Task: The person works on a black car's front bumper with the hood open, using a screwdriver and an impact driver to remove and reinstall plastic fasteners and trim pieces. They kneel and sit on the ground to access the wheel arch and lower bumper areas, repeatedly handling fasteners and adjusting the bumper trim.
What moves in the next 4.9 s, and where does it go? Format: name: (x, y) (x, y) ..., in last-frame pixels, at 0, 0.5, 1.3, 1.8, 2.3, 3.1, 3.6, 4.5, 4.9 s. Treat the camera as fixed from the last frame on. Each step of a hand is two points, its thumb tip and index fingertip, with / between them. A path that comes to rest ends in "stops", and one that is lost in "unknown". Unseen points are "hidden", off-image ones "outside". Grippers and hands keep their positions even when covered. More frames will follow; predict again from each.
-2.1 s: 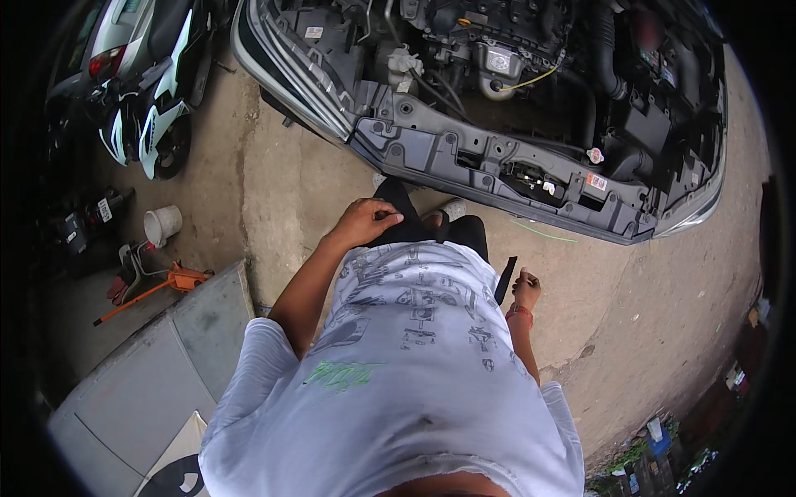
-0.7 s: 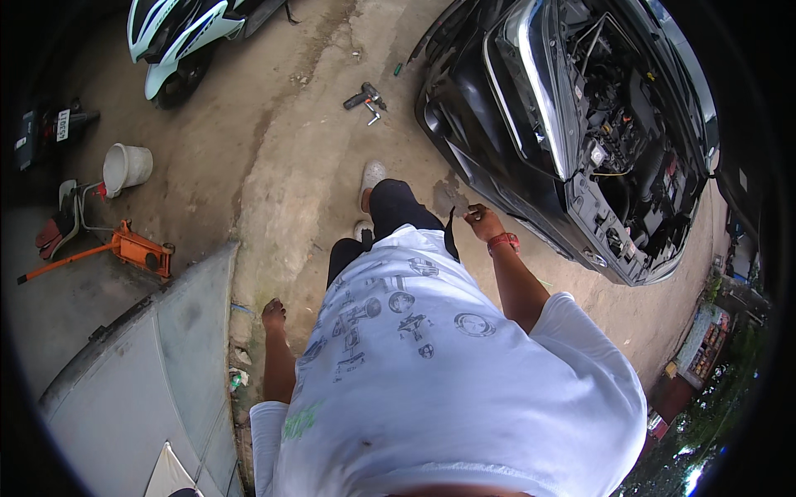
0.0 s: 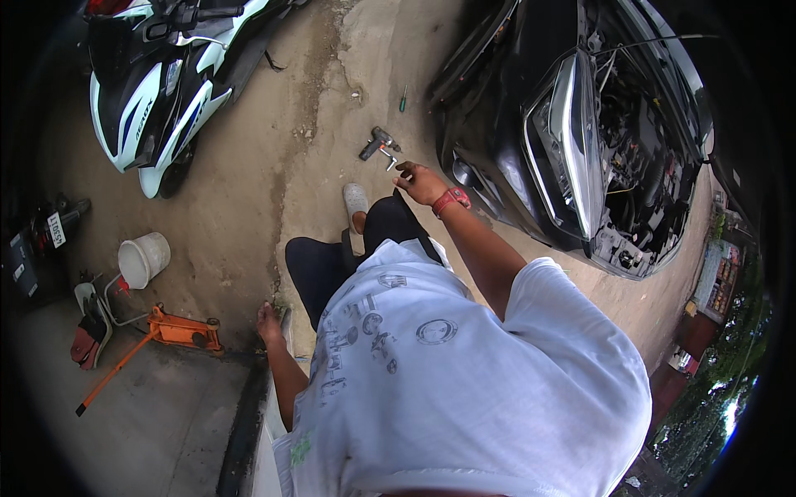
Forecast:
black and orange screwdriver: hidden hidden hidden (504, 29) (504, 29) (504, 29) (507, 29) (394, 109) (392, 117)
black plastic wheel arch trim: (464, 52) (464, 52) (464, 52) (464, 52) (464, 52) (508, 27) (514, 30) (497, 67) (486, 66)
left hand: (268, 303)/(269, 302) (245, 240)/(245, 237) (261, 137)/(260, 133) (288, 110)/(284, 109) (373, 67)/(369, 69) (508, 35)/(510, 31) (509, 28)/(517, 31) (495, 26)/(501, 32) (470, 65)/(476, 62)
right hand: (396, 182)/(401, 170) (433, 268)/(438, 273) (405, 205)/(413, 209) (381, 242)/(386, 250) (396, 148)/(401, 152) (489, 33)/(511, 48) (505, 39)/(513, 43) (391, 119)/(393, 121) (386, 123)/(390, 128)

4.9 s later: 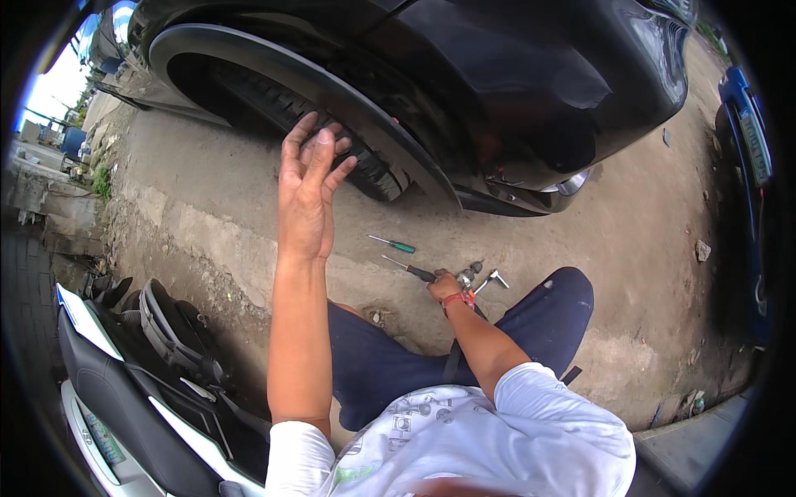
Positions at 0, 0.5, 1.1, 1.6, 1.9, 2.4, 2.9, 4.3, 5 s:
black and orange screwdriver: (417, 272) (430, 272) (430, 272) (430, 272) (430, 272) (430, 272) (430, 272) (438, 311) (455, 301)
black plastic wheel arch trim: (326, 87) (329, 89) (333, 122) (315, 132) (312, 133) (312, 134) (349, 157) (286, 122) (273, 143)
left hand: (322, 132)/(318, 116) (405, 124)/(345, 110) (371, 144)/(343, 114) (349, 163)/(330, 129) (349, 167)/(330, 132) (351, 166)/(328, 132) (372, 156)/(321, 126) (218, 49)/(181, 63) (202, 73)/(200, 61)
right hand: (425, 282)/(432, 274) (440, 274)/(442, 257) (432, 273)/(431, 259) (436, 268)/(434, 255) (433, 268)/(431, 255) (430, 265)/(428, 254) (460, 242)/(456, 242) (456, 321)/(443, 300) (472, 308)/(457, 294)

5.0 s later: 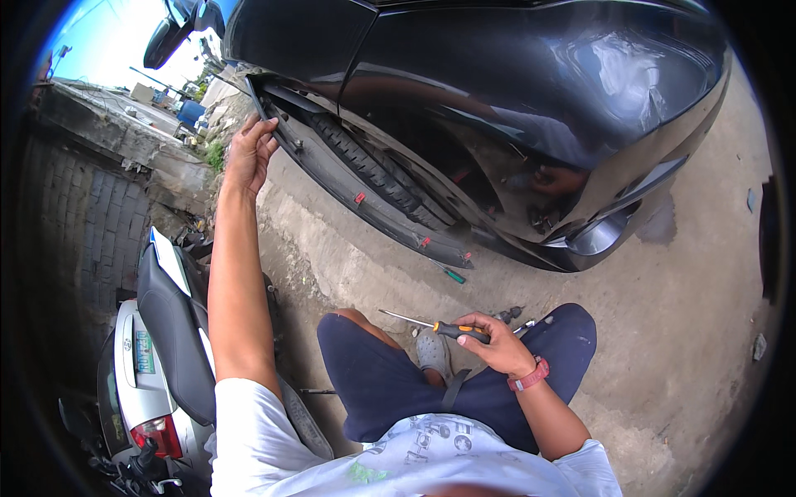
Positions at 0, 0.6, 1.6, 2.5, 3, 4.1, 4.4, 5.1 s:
black and orange screwdriver: (445, 329) (295, 136) (286, 120) (297, 117) (296, 114) (286, 107) stops
black plastic wheel arch trim: (326, 171) (305, 141) (312, 121) (314, 122) (313, 121) (308, 109) (308, 110) (315, 117)
left hand: (272, 119)/(274, 106) (286, 108)/(262, 85) (291, 99)/(274, 75) (291, 100)/(276, 77) (292, 98)/(278, 80) (280, 82)/(280, 77) (284, 81)/(281, 77) (288, 78)/(280, 75)
right hand: (458, 341)/(455, 325) (316, 155)/(309, 124) (300, 134)/(298, 116) (306, 125)/(308, 107) (310, 128)/(310, 107) (317, 129)/(299, 105) stops

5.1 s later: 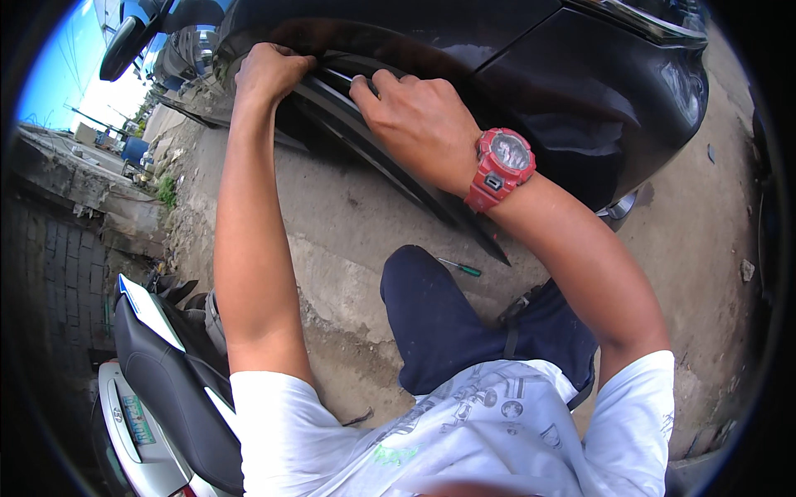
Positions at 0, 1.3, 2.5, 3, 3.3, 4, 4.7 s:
black and orange screwdriver: (350, 81) (340, 75) (352, 87) (356, 80) (364, 85) (359, 82) (324, 64)
black plastic wheel arch trim: (338, 109) (330, 98) (328, 99) (322, 100) (324, 98) (329, 99) (315, 90)
right hand: (387, 111)/(365, 82) (368, 97)/(369, 90) (370, 101)/(373, 90) (373, 100)/(376, 91) (371, 92)/(376, 82) (377, 107)/(379, 92) (351, 79)/(353, 75)

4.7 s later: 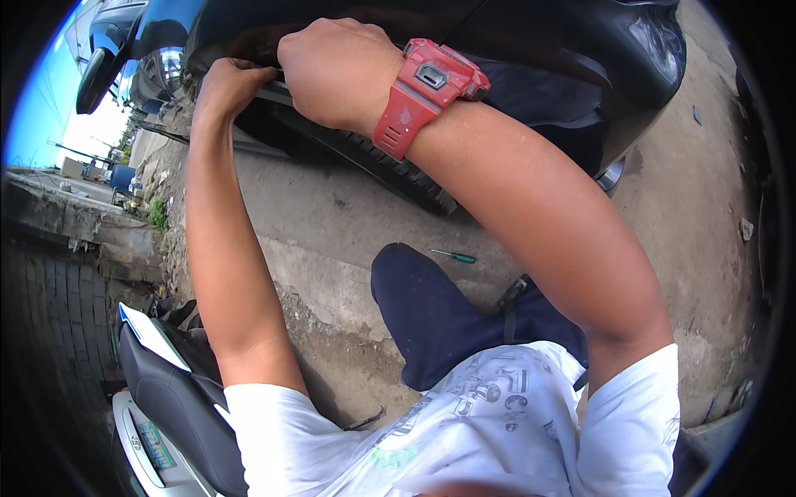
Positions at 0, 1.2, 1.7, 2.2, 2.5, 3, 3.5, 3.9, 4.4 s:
black and orange screwdriver: (280, 71) (305, 80) (304, 80) (312, 80) (307, 80) (308, 71) (292, 67) (280, 65) (266, 62)
black plastic wheel arch trim: (281, 97) (295, 99) (293, 98) (297, 98) (294, 98) (293, 102) (330, 111) (331, 113) (333, 106)
left hand: (269, 73)/(254, 73) (271, 67)/(250, 73) (265, 69)/(249, 72) (271, 70)/(251, 74) (268, 69)/(250, 72) (266, 72)/(251, 74) (278, 63)/(260, 48) (284, 58)/(266, 31) (278, 71)/(262, 67)
right hand: (308, 82)/(310, 77) (337, 96)/(329, 84) (338, 96)/(334, 92) (342, 99)/(335, 84) (346, 97)/(323, 72) (346, 90)/(334, 81) (274, 57)/(250, 41) (264, 57)/(245, 47) (258, 50)/(243, 42)

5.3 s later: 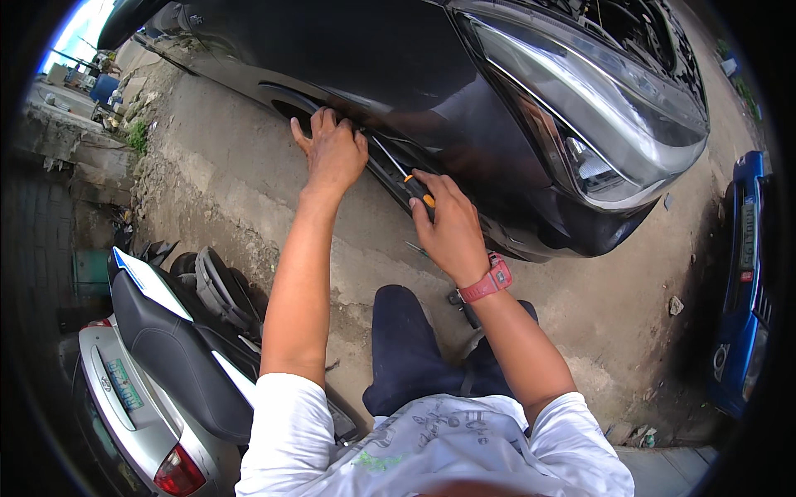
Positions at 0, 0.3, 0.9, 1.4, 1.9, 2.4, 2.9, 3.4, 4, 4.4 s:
black and orange screwdriver: (412, 181) (400, 165) (363, 138) (358, 132) (358, 134) (367, 133) (368, 132) (368, 135) (374, 142) (368, 132)
black plastic wheel arch trim: (377, 159) (386, 173) (322, 117) (326, 114) (326, 117) stops
left hand: (357, 134)/(346, 128) (368, 144)/(356, 135) (382, 146)/(370, 142) (385, 149)/(376, 148) stops
right hand: (419, 202)/(420, 173) (412, 188)/(407, 158) (376, 160)/(374, 136) (369, 145)/(374, 137) (367, 146)/(373, 143) (373, 136)/(383, 138) (382, 141)/(382, 141) (387, 157)/(383, 143) (387, 170)/(384, 145) (368, 142)/(374, 138)

